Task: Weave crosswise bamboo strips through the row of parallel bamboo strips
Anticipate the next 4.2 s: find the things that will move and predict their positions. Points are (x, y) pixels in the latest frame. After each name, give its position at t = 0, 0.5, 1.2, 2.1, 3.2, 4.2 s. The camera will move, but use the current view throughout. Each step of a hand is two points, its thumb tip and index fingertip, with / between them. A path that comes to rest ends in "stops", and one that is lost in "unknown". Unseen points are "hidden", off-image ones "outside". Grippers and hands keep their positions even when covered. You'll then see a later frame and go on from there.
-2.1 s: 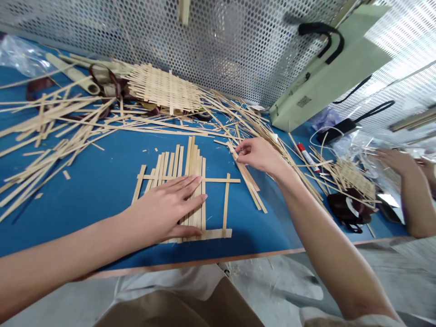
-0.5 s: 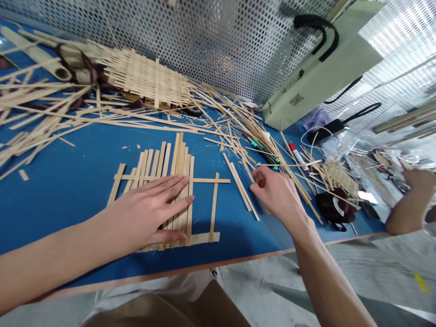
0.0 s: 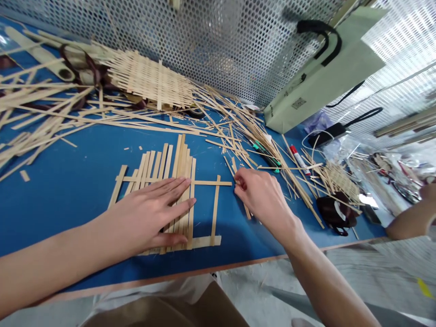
wide bamboo strip: hidden (251, 192) (222, 206) (204, 204) (198, 205) (204, 201)
narrow bamboo strip: (238, 188) (247, 190) (215, 204) (201, 195) (195, 197) (201, 191)
left hand: (187, 234)/(192, 201) (184, 235)/(194, 203) (186, 236)/(193, 200) (187, 231)/(194, 199) (174, 287)/(183, 263) (189, 259)/(196, 245)
right hand: (240, 184)/(235, 183) (256, 192)/(250, 186) (216, 203)/(211, 198) (200, 210)/(196, 207) (250, 190)/(250, 189) (204, 196)/(200, 191)

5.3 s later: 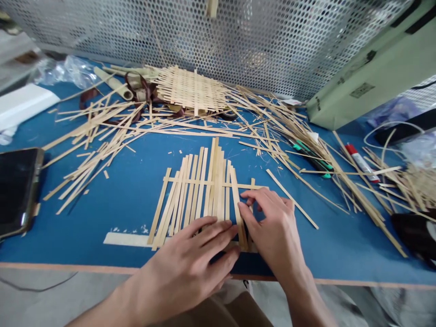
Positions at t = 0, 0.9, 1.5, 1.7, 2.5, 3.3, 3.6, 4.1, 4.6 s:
narrow bamboo strip: (235, 200) (245, 203) stops
thin pale bamboo strip: (292, 199) (289, 194) (283, 194) (268, 207) (270, 209) (281, 217) (272, 218) (276, 211) (263, 212)
left hand: (232, 263)/(237, 250) (243, 272)/(245, 248) (245, 275)/(248, 245) (244, 273)/(245, 245) (264, 256)/(259, 234) (262, 246)/(255, 235) (261, 248)/(254, 239) (259, 247)/(255, 239) (259, 246)/(258, 242)
right hand: (243, 200)/(240, 199) (283, 195)/(279, 192) (289, 205)/(280, 203) (276, 212)/(264, 210) (273, 192)/(281, 181) (279, 183)/(283, 182) (278, 181)/(274, 176) (280, 177)/(277, 176) (262, 175)/(261, 176)

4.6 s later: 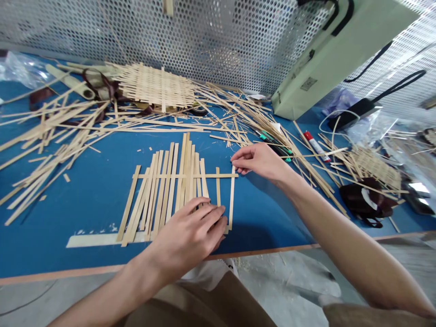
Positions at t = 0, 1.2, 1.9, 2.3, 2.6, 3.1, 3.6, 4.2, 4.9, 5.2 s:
wide bamboo strip: (204, 188) (204, 188) (204, 188) (204, 188) (204, 188) (204, 188) (202, 194) (204, 198) (210, 197) (237, 192)
thin pale bamboo strip: (232, 196) (225, 199) stops
left hand: (226, 225)/(227, 223) (226, 226)/(226, 224) (173, 179)/(179, 174) (179, 182)/(184, 165) (173, 177)/(175, 160) (187, 218)/(197, 199) (188, 242)/(202, 214) (191, 242)/(201, 216) (193, 231)/(201, 209) unknown
right hand: (231, 163)/(230, 165) (223, 166)/(222, 169) (203, 165)/(195, 170) (202, 166)/(195, 173) (202, 165)/(195, 175) (205, 162)/(193, 166) (201, 163)/(197, 165) (201, 165)/(198, 168) (205, 157)/(210, 154) (219, 143)/(230, 138)

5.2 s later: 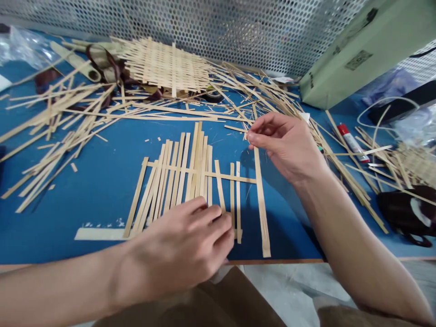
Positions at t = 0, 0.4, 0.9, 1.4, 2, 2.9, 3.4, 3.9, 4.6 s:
wide bamboo strip: (262, 202) (265, 206) (240, 203) (223, 187) (221, 186) (223, 189) stops
narrow bamboo strip: (221, 195) (219, 188) (217, 187) (215, 184) stops
short tan bamboo strip: (232, 200) (232, 200) (232, 200) (232, 200) (232, 200) (232, 200) (232, 200) (229, 192) (229, 191)
right hand: (239, 136)/(252, 131) (240, 138)/(252, 132) (227, 151)/(235, 145) (215, 156)/(219, 155) (224, 153)/(220, 154) (239, 168)/(237, 165) (236, 169)/(236, 164) (234, 165)/(233, 162) (229, 171)/(233, 163)

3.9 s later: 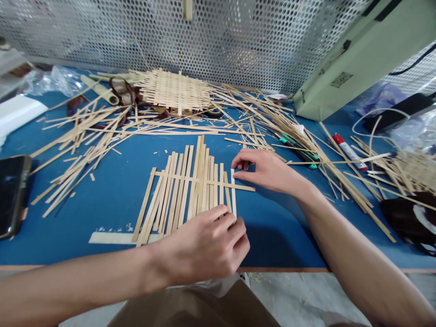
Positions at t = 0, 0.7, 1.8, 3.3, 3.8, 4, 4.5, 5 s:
short tan bamboo strip: (228, 198) (229, 198) (229, 199) (228, 198) (226, 195) (225, 193) (224, 190) (223, 182)
left hand: (237, 238)/(237, 234) (236, 234)/(246, 229) (229, 231)/(239, 234) (236, 229)/(232, 236) unknown

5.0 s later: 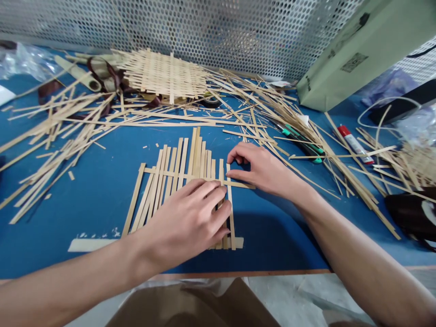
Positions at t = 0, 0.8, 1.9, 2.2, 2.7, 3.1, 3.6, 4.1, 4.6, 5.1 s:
short tan bamboo strip: (221, 180) (219, 177) (224, 205) stops
left hand: (227, 220)/(225, 207) (228, 223)/(223, 208) (238, 250)/(233, 208) (242, 247)/(234, 214) (239, 246)/(233, 214) (191, 210)/(195, 185) (131, 248)/(147, 214) (132, 242)/(145, 226) (130, 238)/(146, 224) (132, 235)/(147, 222)
right hand: (226, 172)/(229, 166) (225, 169)/(225, 173) (236, 167)/(230, 169) (234, 167)/(230, 169) (232, 166)/(230, 167) (229, 164)/(229, 165) stops

